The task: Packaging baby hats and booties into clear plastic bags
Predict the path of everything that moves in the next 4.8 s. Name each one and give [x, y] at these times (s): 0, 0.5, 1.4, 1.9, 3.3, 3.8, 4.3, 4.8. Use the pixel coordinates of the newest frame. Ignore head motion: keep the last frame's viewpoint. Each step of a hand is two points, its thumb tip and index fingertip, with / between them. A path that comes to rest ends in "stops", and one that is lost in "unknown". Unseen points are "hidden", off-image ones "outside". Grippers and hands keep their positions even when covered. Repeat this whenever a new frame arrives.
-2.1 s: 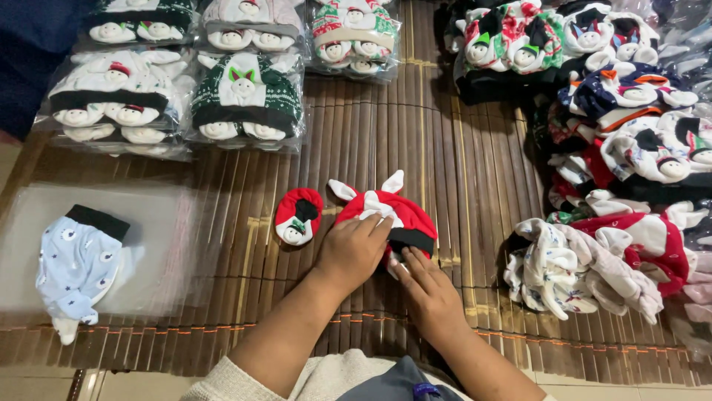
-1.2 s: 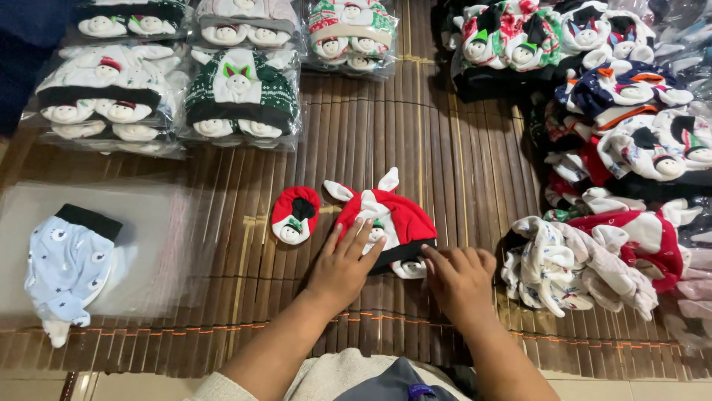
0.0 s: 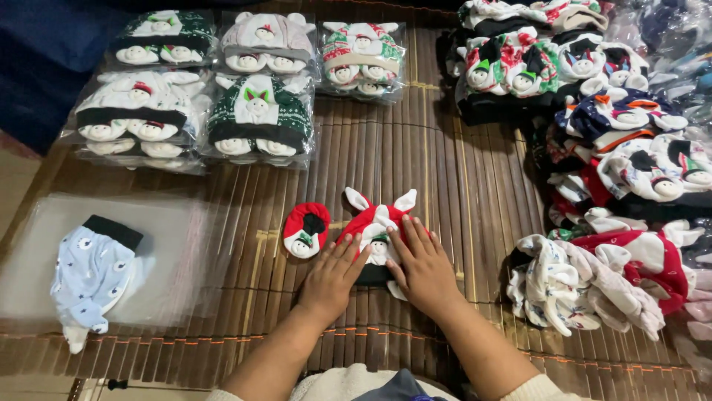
red snowman baby bootie: [306, 229] [306, 229] [307, 222] [310, 218] [403, 240] [370, 260] [367, 272] [356, 275]
left hand: [347, 268]/[371, 245] [346, 271]/[364, 244] [341, 270]/[345, 259] [344, 276]/[344, 278] [358, 273]/[360, 256] [360, 251]/[355, 251] [354, 247]/[360, 233] [346, 264]/[356, 244]
right hand: [388, 261]/[388, 227] [384, 255]/[390, 222] [293, 266]/[293, 235] [306, 242]/[302, 227] [399, 278]/[393, 252] [374, 302]/[365, 279] [370, 303]/[359, 276] [366, 291]/[361, 267]

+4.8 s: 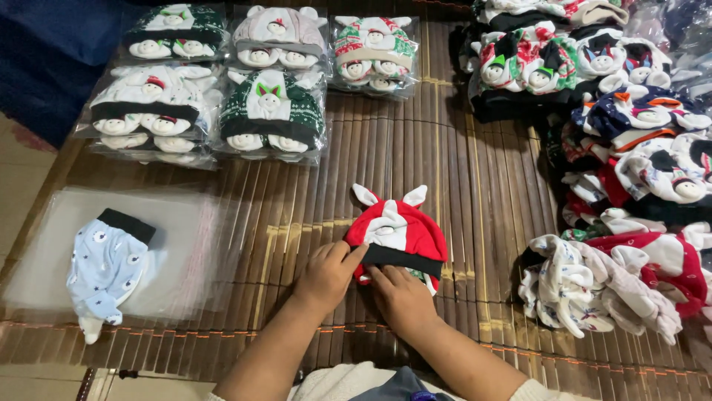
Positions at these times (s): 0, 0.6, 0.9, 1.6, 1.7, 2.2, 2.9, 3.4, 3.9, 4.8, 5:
red snowman baby bootie: [425, 281] [425, 281] [425, 281] [425, 281] [425, 281] [425, 281] hidden hidden [402, 285] [410, 288] [410, 288]
red snowman baby bootie: [366, 275] hidden hidden [376, 278] stops
left hand: [356, 263]/[366, 244] [354, 265]/[365, 255] [356, 270]/[368, 260] [359, 274]/[366, 261] [357, 275]/[364, 263] [352, 271]/[355, 260] [367, 264]/[364, 261] [369, 273]/[368, 269] [367, 277]/[373, 263] [381, 251]/[381, 237] [391, 241]/[390, 209]
right hand: [375, 291]/[370, 266] [374, 284]/[377, 267] [370, 283]/[374, 278] [404, 290]/[394, 275] [426, 287]/[415, 272] [441, 283]/[440, 268] [392, 300]/[387, 269] [387, 291]/[386, 266] [404, 290]/[401, 275] [418, 257]/[419, 250] [400, 238]/[401, 211]

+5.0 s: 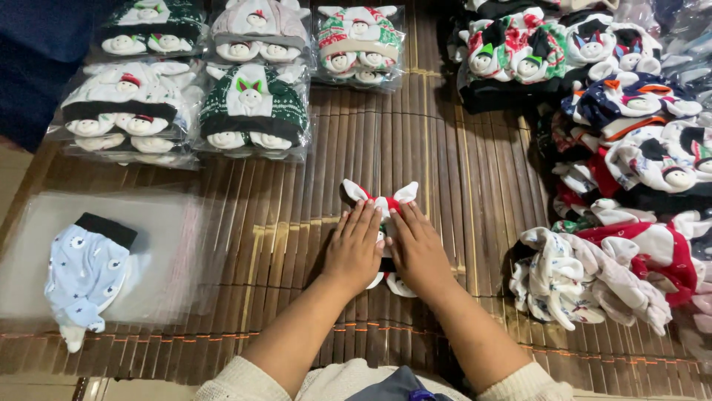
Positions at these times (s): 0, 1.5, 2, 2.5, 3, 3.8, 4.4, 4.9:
red baby hat with white ears: [384, 231] [383, 223] [385, 231] [375, 248] stops
clear plastic bag: hidden hidden hidden hidden [159, 245] [148, 247] [165, 264] [230, 276]
left hand: [382, 240]/[380, 208] [386, 239]/[379, 202] [383, 240]/[367, 203] [215, 278]/[177, 251] [177, 294]/[166, 271] [174, 286]/[163, 262] [170, 259]/[156, 237] [193, 263]/[183, 234]
right hand: [390, 237]/[391, 210] [391, 240]/[396, 206] [397, 243]/[406, 209] [407, 254]/[416, 223] [317, 267]/[317, 229] [191, 252]/[178, 247] [220, 243]/[211, 244] [304, 276]/[289, 260]

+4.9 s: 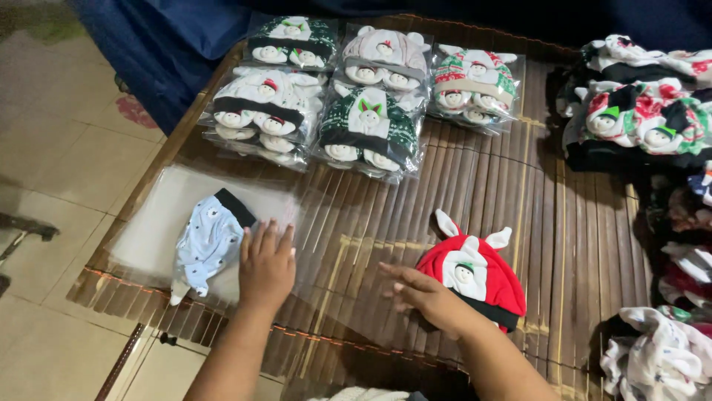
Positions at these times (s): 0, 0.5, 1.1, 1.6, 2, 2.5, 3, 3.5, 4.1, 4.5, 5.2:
red baby hat with white ears: [473, 278] [473, 278] [468, 273] [477, 279] [504, 280] [503, 270] [499, 259] [492, 267] stops
red snowman baby bootie: [491, 325] [491, 325] [480, 326] [494, 332] [530, 331] [523, 323] hidden hidden hidden hidden hidden
red snowman baby bootie: [453, 312] [453, 312] [438, 311] [449, 320] [481, 324] [490, 321] hidden hidden hidden hidden hidden
clear plastic bag: [339, 273] [396, 291] [371, 256] [369, 256] [372, 254] [372, 254] [372, 254] [372, 254] [366, 256] [372, 246] [388, 244]
left hand: [291, 252]/[289, 224] [373, 271]/[357, 237] [412, 269]/[399, 234] [404, 276]/[396, 240] [427, 295]/[455, 270] [467, 300]/[489, 287] [469, 295]/[475, 285] [472, 310]/[472, 293] [394, 319]/[386, 281] [383, 301]/[396, 275] [378, 314]/[417, 307]
right hand: [398, 289]/[381, 269] [508, 309]/[500, 279] [504, 297]/[524, 301] [508, 298]/[525, 295] [528, 298]/[546, 288] [512, 291]/[542, 275] [481, 301]/[494, 269] [478, 313]/[485, 278] [484, 313]/[489, 282] [484, 313]/[492, 280] [494, 313]/[499, 279]

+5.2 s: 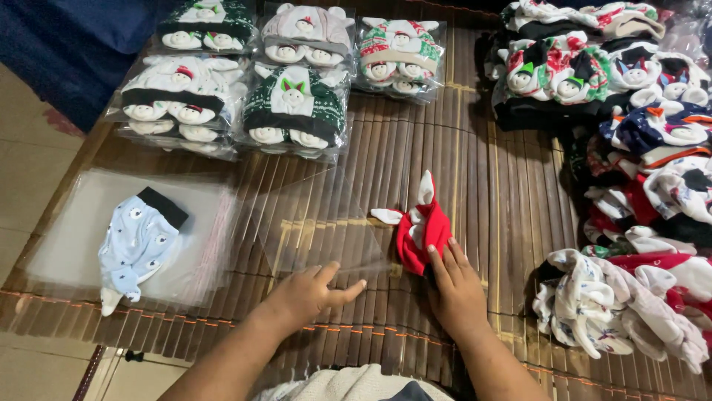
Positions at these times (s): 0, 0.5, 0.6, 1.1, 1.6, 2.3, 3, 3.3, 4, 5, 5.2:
red baby hat with white ears: [424, 236] [425, 236] [427, 234] [486, 253] [434, 313] [448, 278] [415, 267] [412, 252] [409, 246] [410, 236] [406, 227]
clear plastic bag: [323, 225] [332, 224] [334, 222] [340, 215] [347, 214] [349, 213] [382, 229] [376, 218] [375, 224] [399, 227] [401, 228]
left hand: [324, 296]/[361, 284] [335, 297]/[342, 285] [335, 300]/[349, 278] [344, 274]/[360, 243] [365, 259]/[356, 231] [373, 276]/[380, 247] [404, 288]/[411, 260] [419, 302]/[432, 275] [426, 296]/[434, 257] [427, 305]/[439, 274] [437, 310]/[448, 280]
right hand: [433, 280]/[431, 246] [430, 279]/[432, 246] [434, 280]/[437, 243] [510, 297]/[519, 252] [472, 341]/[457, 295] [470, 305]/[473, 262] [425, 310]/[447, 273] [422, 310]/[449, 276] [430, 310]/[443, 274] [434, 283]/[447, 255] [426, 268]/[441, 243]

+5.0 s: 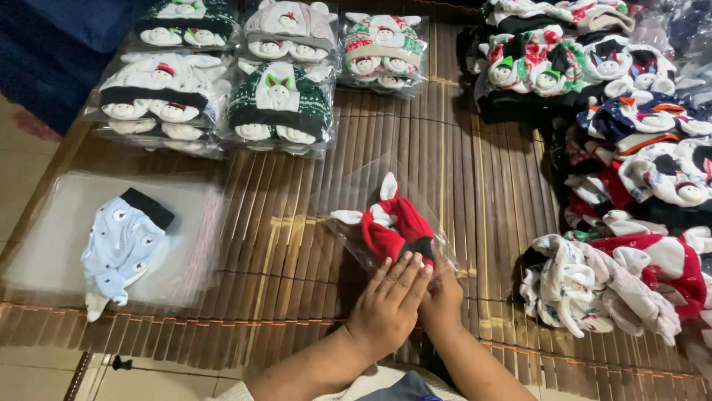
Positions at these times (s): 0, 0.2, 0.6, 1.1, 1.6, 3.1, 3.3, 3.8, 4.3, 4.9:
red baby hat with white ears: [397, 231] [393, 221] [389, 222] [390, 224] [386, 221] [378, 214] [381, 215] [390, 236] stops
red snowman baby bootie: hidden hidden hidden hidden hidden [413, 245] [417, 244] [409, 283] stops
red snowman baby bootie: hidden hidden hidden hidden hidden [378, 254] [381, 255] [372, 272] stops
clear plastic bag: [387, 221] [389, 221] [391, 224] [394, 230] [386, 226] [383, 231] [385, 231] [394, 253] [391, 254] [388, 253]
left hand: [417, 297]/[428, 265] [427, 301]/[436, 271] [424, 305]/[435, 276] [422, 302]/[435, 275] [421, 304]/[430, 278] [347, 266]/[325, 240] [355, 267]/[329, 237] [339, 267]/[328, 233] [340, 259]/[331, 232] [339, 257]/[331, 233]
right hand: [422, 276]/[434, 247] [414, 261]/[427, 235] [408, 262]/[423, 229] [402, 281]/[397, 247] [383, 265]/[375, 237] [476, 235]/[469, 234] [445, 234]/[443, 240] [455, 290]/[452, 290] [440, 265]/[441, 267] [437, 267]/[435, 267]

